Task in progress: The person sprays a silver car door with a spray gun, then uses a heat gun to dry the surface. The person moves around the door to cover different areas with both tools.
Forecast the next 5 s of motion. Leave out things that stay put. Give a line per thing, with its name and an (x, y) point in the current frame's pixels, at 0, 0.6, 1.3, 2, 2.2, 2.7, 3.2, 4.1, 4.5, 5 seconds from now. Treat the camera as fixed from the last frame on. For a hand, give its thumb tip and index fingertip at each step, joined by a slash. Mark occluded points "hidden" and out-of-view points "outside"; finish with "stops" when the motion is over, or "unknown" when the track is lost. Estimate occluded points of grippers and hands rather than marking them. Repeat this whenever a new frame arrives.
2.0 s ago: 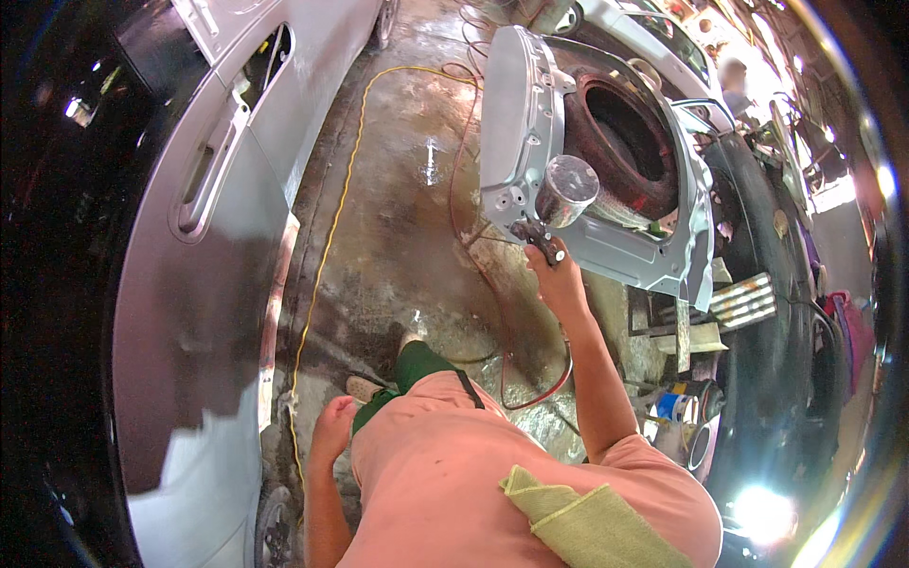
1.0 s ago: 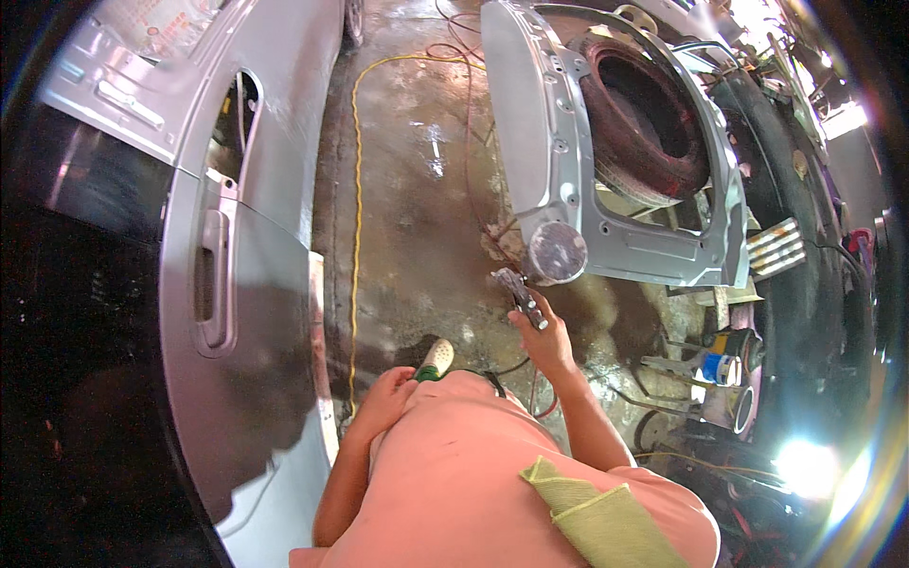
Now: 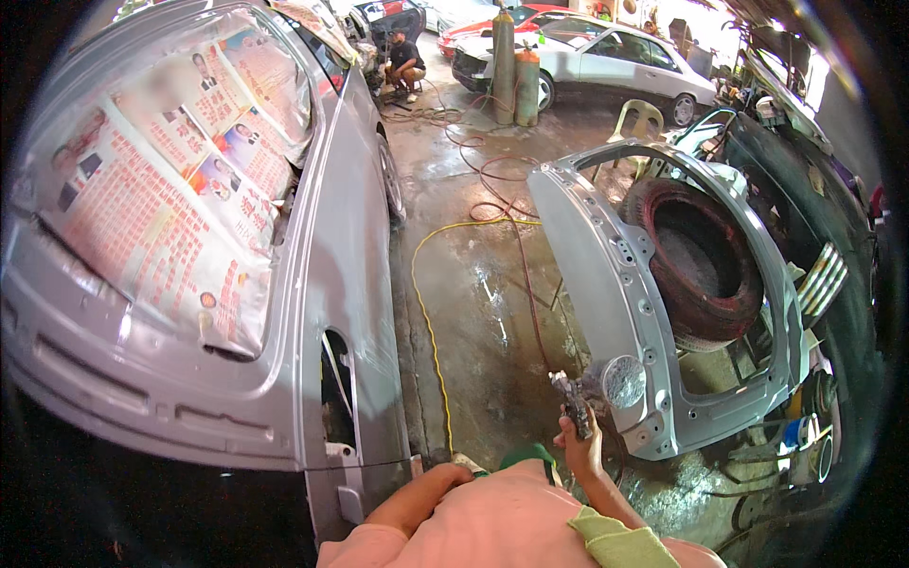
metal spray gun with paint cup: (594, 392) (568, 274) (610, 212) (628, 207) (618, 190) (679, 317) (691, 422) (560, 131) (531, 130) (508, 140)
red air hose: (533, 312) (520, 223) (529, 235) (473, 209) (482, 198) (477, 305) (471, 372) (473, 135) (456, 123) (514, 125)
left hand: (475, 480)/(470, 476) (444, 402)/(441, 402) (442, 272)/(440, 276) (452, 234)/(455, 238) (453, 242)/(460, 245) (438, 246)/(442, 249) (439, 232)/(438, 237) (439, 192)/(442, 195) (451, 185)/(449, 190) (483, 166)/(482, 169)
right hand: (562, 421)/(574, 401) (539, 290)/(549, 286) (579, 211)/(584, 219) (608, 199)/(605, 224) (598, 182)/(597, 205) (656, 306)/(647, 330) (671, 398)/(660, 425) (537, 127)/(544, 146) (508, 125)/(512, 139) (496, 131)/(497, 143)

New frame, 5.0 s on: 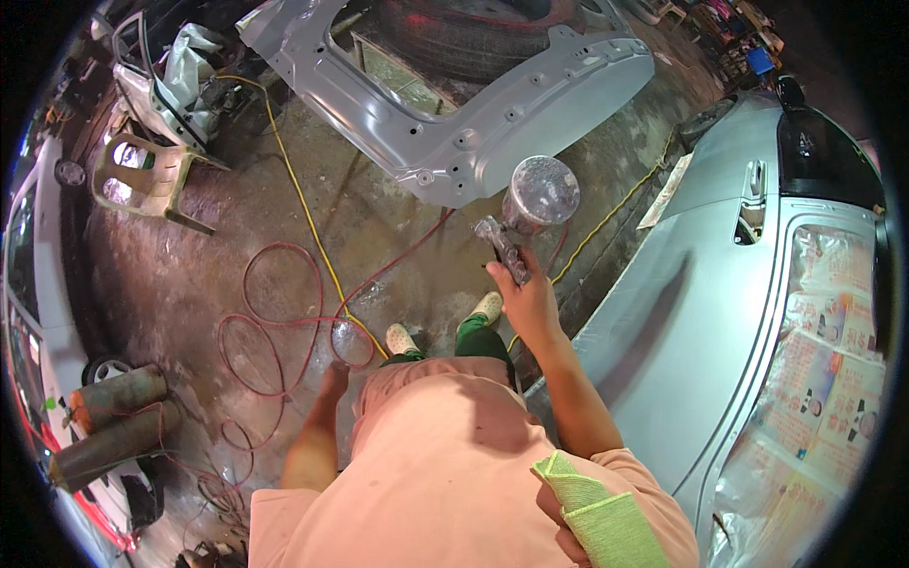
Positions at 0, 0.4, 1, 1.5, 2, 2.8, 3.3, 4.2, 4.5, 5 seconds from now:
metal spray gun with paint cup: (521, 220) (564, 237) (545, 277) (532, 256) (624, 168) (661, 194) (632, 211) (649, 140) (685, 113) (697, 102)
red air hose: (391, 266) (377, 273) (423, 262) (603, 193) (568, 179) (628, 142) (606, 160) (667, 163) (663, 129) (685, 117)
left hand: (345, 365)/(345, 366) (355, 402)/(353, 399) (331, 372)/(336, 368) (328, 366)/(330, 367) (384, 355)/(383, 357) (623, 269)/(623, 269) (598, 297)/(602, 291) (465, 294)/(460, 295) (504, 271)/(497, 272) (533, 251)/(525, 249)
right hand: (492, 267)/(507, 255) (520, 266)/(535, 262) (509, 305)/(518, 298) (508, 291)/(518, 277) (611, 189)/(612, 186) (649, 212)/(634, 208) (618, 240)/(611, 234) (646, 161)/(644, 158) (678, 124)/(676, 124) (698, 116)/(690, 118)

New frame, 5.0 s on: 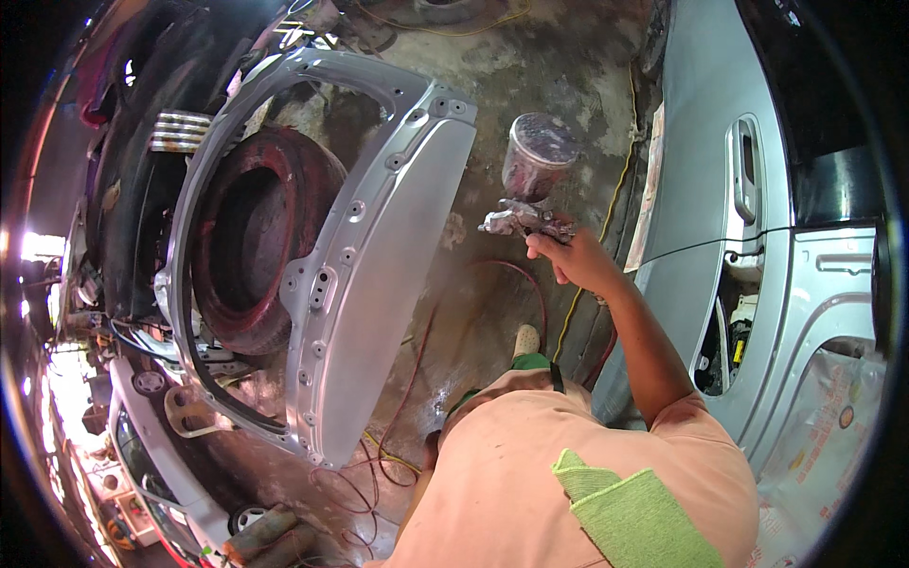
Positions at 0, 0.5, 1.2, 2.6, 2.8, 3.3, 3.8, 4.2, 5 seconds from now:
metal spray gun with paint cup: (531, 187) (555, 76) (443, 261) (411, 337) (467, 228) (514, 89) (339, 337) (307, 477) (346, 218)
red air hose: (504, 264) (501, 269) (443, 363) (464, 432) (547, 423) (562, 343) (485, 477) (319, 521) (532, 406)
left hand: (447, 436)/(445, 431) (446, 435)/(448, 429) (437, 461)/(440, 455) (441, 464)/(449, 443) (434, 449)/(438, 434) (425, 458)/(428, 450) (443, 482)/(446, 476) (456, 495)/(455, 490) (466, 462)/(467, 463)
right hand: (530, 241)/(532, 235) (540, 109)/(542, 113) (437, 315)/(456, 302) (415, 387)/(434, 367) (465, 279)/(483, 275) (496, 128)/(510, 133) (360, 380)/(380, 366) (333, 507)/(338, 483) (365, 266)/(390, 251)

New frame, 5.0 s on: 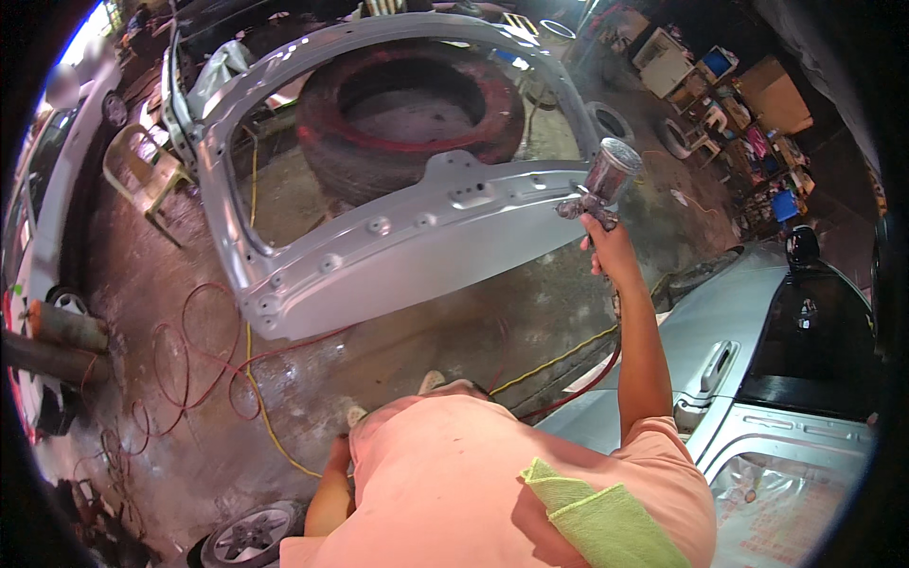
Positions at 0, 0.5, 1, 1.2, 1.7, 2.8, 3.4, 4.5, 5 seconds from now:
metal spray gun with paint cup: (602, 187) (690, 219) (614, 235) (491, 266) (227, 308) (124, 185) (120, 150) (151, 110) (155, 123)
red air hose: (585, 386) (616, 366) (585, 397) (523, 418) (187, 370) (89, 234) (95, 201) (109, 156) (122, 144)
left hand: (358, 435)/(352, 437) (365, 430)/(359, 430) (348, 443)/(341, 445) (335, 450)/(327, 452) (234, 435)/(228, 431) (120, 221)/(117, 216) (109, 197)/(114, 177) (133, 157)/(144, 153) (141, 145)/(150, 146)
right hand: (585, 217)/(587, 225) (675, 222)/(672, 229) (592, 264)/(592, 271) (475, 315)/(486, 313) (223, 354)/(240, 344) (112, 214)/(121, 206) (105, 172)/(117, 166) (141, 116)/(149, 123) (151, 120)/(156, 135)

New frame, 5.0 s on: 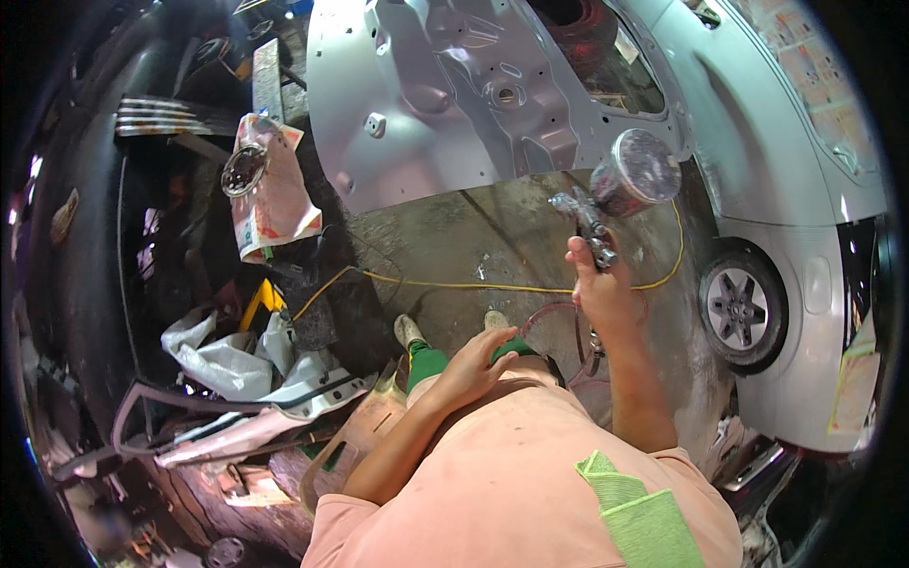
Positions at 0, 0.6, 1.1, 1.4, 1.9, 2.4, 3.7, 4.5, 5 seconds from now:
metal spray gun with paint cup: (611, 199) (429, 215) (403, 198) (327, 201) (449, 145) (353, 141) (295, 134) (292, 93) (338, 30)
red air hose: (568, 372) (491, 323) (432, 310) (407, 294) (387, 375) (367, 325) (364, 292) (363, 251) (396, 225)
left hand: (514, 356)/(514, 329) (403, 356)/(409, 335) (390, 334)/(409, 330) (367, 287)/(390, 288) (436, 267)/(465, 282) (400, 274)/(428, 285) (340, 205)/(364, 194) (333, 175)/(357, 160) (371, 140)/(402, 133)
right hand: (574, 242)/(581, 242) (393, 273)/(414, 265) (362, 253)/(393, 244) (308, 248)/(333, 231) (409, 196)/(438, 206) (327, 191)/(360, 189) (281, 177)/(309, 172) (278, 134)/(305, 127) (321, 74)/(348, 73)

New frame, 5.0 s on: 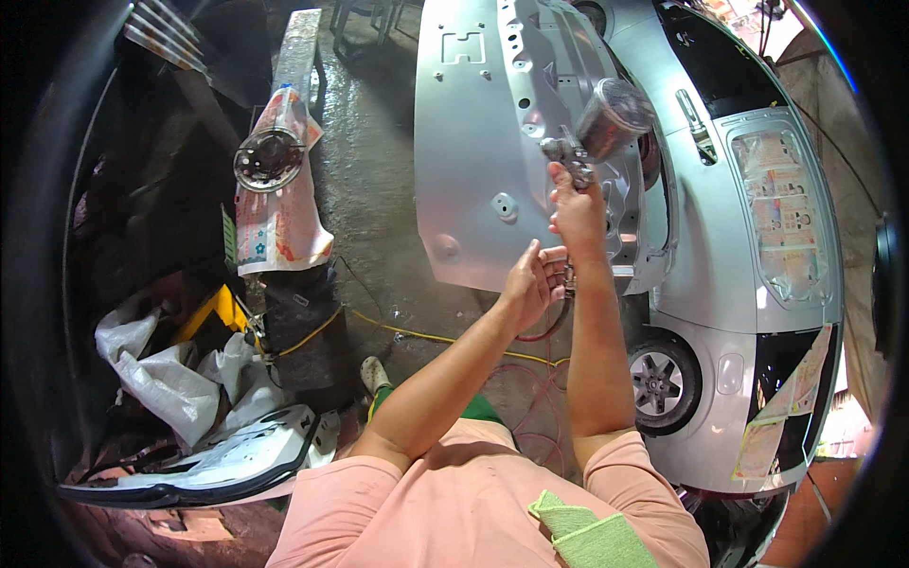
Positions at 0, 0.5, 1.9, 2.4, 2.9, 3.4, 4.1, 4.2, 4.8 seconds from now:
metal spray gun with paint cup: (591, 139) (526, 113) (485, 106) (646, 138) (650, 339) (535, 447) outside outside (388, 547)
red air hose: (543, 332) (522, 329) (518, 352) (573, 364) (545, 418) (567, 495) (558, 559) (559, 563) (469, 510)
left hand: (535, 241)/(567, 251) (489, 313)/(513, 333) (482, 370)/(501, 380) (530, 387)/(544, 395) (531, 411)/(520, 398) (526, 483)/(520, 483) (510, 564)/outside (512, 567)/outside (514, 505)/(496, 513)
right hand: (553, 167)/(562, 176) (501, 140)/(500, 155) (462, 142)/(468, 147) (614, 164)/(614, 169) (625, 365)/(613, 340) (534, 475)/(526, 460) outside/(511, 563) outside (415, 537)/(400, 533)

